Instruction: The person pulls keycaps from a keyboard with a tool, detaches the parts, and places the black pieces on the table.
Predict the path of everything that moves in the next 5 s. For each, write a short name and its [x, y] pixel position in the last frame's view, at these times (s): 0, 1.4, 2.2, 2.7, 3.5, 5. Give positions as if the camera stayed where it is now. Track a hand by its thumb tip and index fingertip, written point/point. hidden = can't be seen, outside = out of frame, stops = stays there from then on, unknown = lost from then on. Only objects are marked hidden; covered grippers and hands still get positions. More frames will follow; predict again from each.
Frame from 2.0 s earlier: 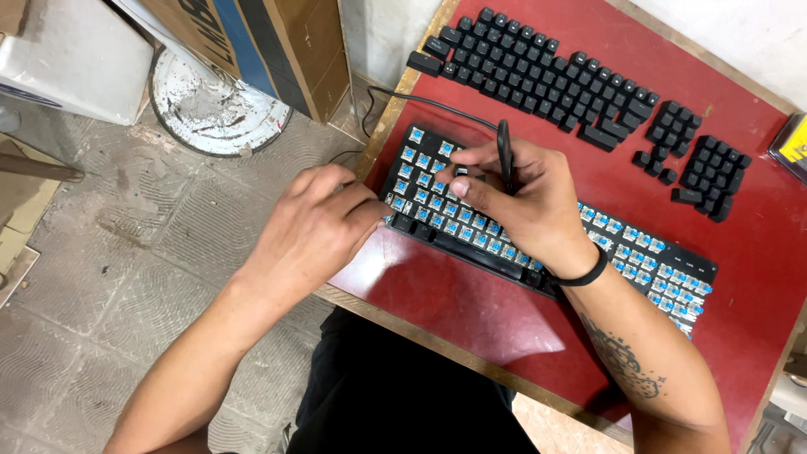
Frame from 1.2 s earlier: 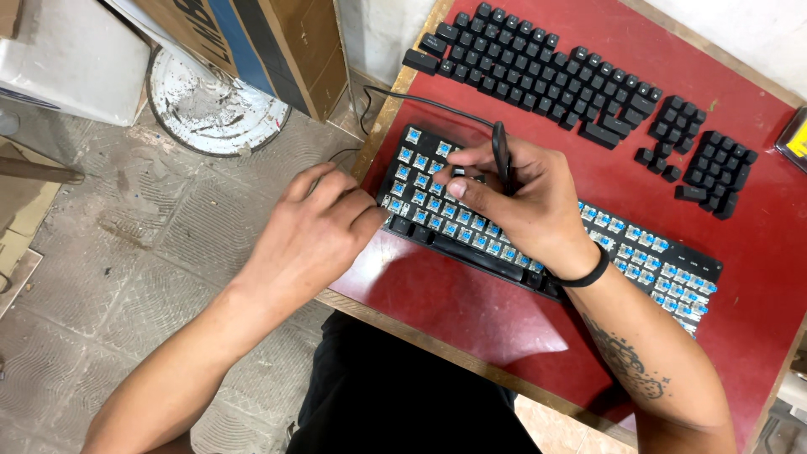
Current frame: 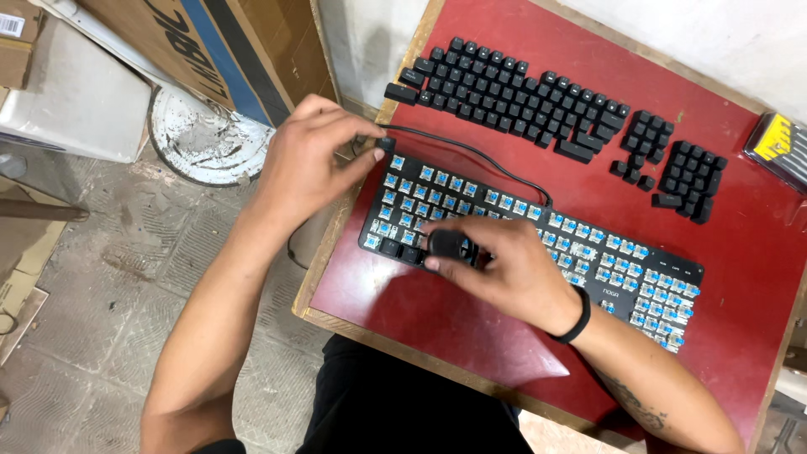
black wire keycap puller: [449, 245] [468, 226] [403, 242] [429, 231] [467, 244] [467, 220]
small black keycap: [385, 145] [402, 109] stops
left hand: [375, 154]/[377, 137] [381, 167]/[386, 163] [368, 232]/[378, 229] [371, 235]/[379, 230] [393, 249]/[385, 227] [383, 251]/[375, 249]
right hand: [429, 259]/[424, 228] [477, 241]/[464, 250] [390, 249]/[382, 241] [415, 238]/[405, 232] [453, 241]/[430, 236] [421, 244]/[424, 215]

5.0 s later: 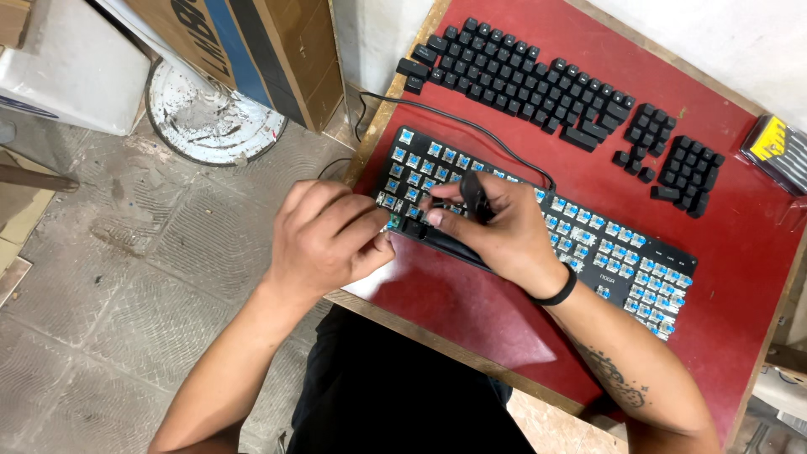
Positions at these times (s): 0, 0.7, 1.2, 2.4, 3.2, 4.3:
black wire keycap puller: [473, 195] [487, 189] [490, 188] [480, 189] [464, 196] [553, 165]
left hand: [388, 221]/[381, 219] [396, 214]/[388, 224] [394, 211]/[387, 222] [389, 226]/[386, 220] [429, 203]/[436, 202] [411, 86]/[418, 90]
right hand: [426, 217]/[431, 190] [438, 212]/[446, 182] [439, 210]/[447, 183] [431, 216]/[443, 182] [436, 214]/[433, 198] [506, 177]/[506, 151]

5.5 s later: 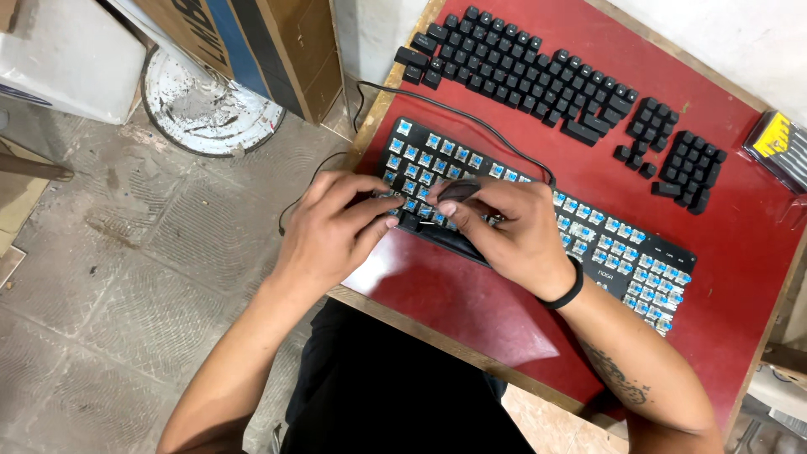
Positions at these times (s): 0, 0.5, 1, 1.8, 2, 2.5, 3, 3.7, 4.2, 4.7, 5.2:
black wire keycap puller: [456, 192] [434, 205] [426, 225] [467, 169] [468, 165] [620, 108] [676, 101] [683, 100] [654, 105] [503, 164] [515, 228]
small black keycap: [409, 222] [409, 222] [405, 230] [422, 227] [422, 226] hidden hidden [454, 98] [450, 87] stops
left hand: [394, 214]/[398, 206] [394, 214]/[392, 211] [394, 214]/[393, 213] [411, 231]/[421, 212] [417, 228]/[417, 218] [413, 167]/[412, 157] [455, 75]/[444, 90] [446, 79]/[442, 97] [430, 67]/[430, 87] [425, 169]/[419, 159] [428, 240]/[423, 226]
right hand: [440, 202]/[437, 200] [419, 213]/[414, 209] [423, 226]/[405, 222] [448, 197]/[438, 184] [452, 196]/[440, 181] [578, 139]/[573, 121] [629, 133]/[620, 111] [633, 130]/[622, 108] [601, 137]/[596, 114] [470, 194]/[470, 175] [516, 244]/[519, 225]

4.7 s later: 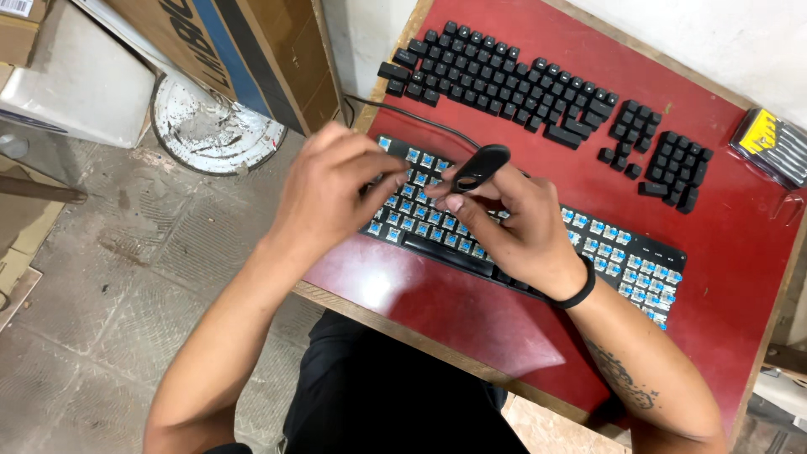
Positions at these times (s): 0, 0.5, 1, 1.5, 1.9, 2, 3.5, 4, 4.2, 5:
black wire keycap puller: [478, 170] [500, 233] [476, 269] [486, 268] [512, 244] [513, 236] [546, 123] [561, 194] [543, 160] [550, 155]
long black spacebar keycap: [448, 255] [448, 255] [447, 255] [447, 253] [454, 225] [457, 219] [481, 116] stops
left hand: [408, 179]/[402, 169] [415, 248]/[411, 234] [414, 240]/[406, 235] [413, 242]/[410, 223] [419, 225]/[423, 204] [427, 218]/[432, 197] [408, 216]/[404, 193] [410, 216]/[407, 193] [409, 217]/[406, 194] [412, 219]/[402, 197]
right hand: [447, 200]/[448, 183] [502, 248]/[504, 230] [481, 280]/[489, 257] [482, 276]/[490, 256] [505, 256]/[506, 233] [512, 250]/[512, 224] [554, 150]/[552, 134] [560, 214]/[563, 202] [544, 180]/[546, 173] [567, 171]/[541, 182]

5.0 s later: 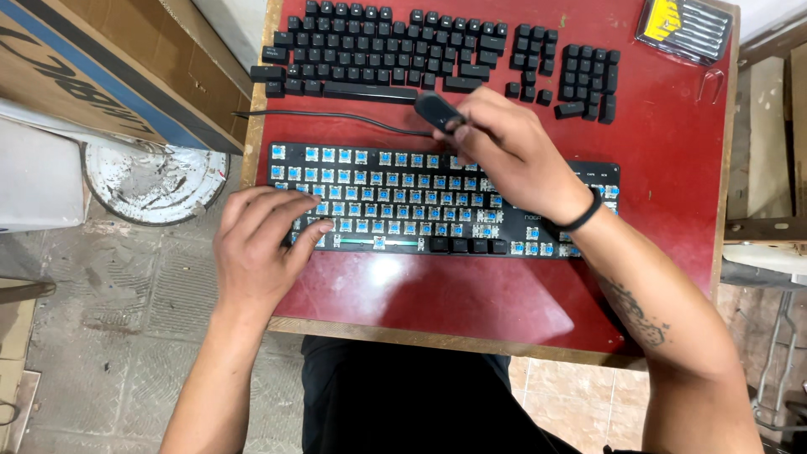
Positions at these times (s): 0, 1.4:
black wire keycap puller: [439, 113] [460, 244]
left hand: [333, 220]/[315, 201] [422, 254]/[419, 242]
right hand: [458, 125]/[442, 143] [456, 243]/[439, 240]

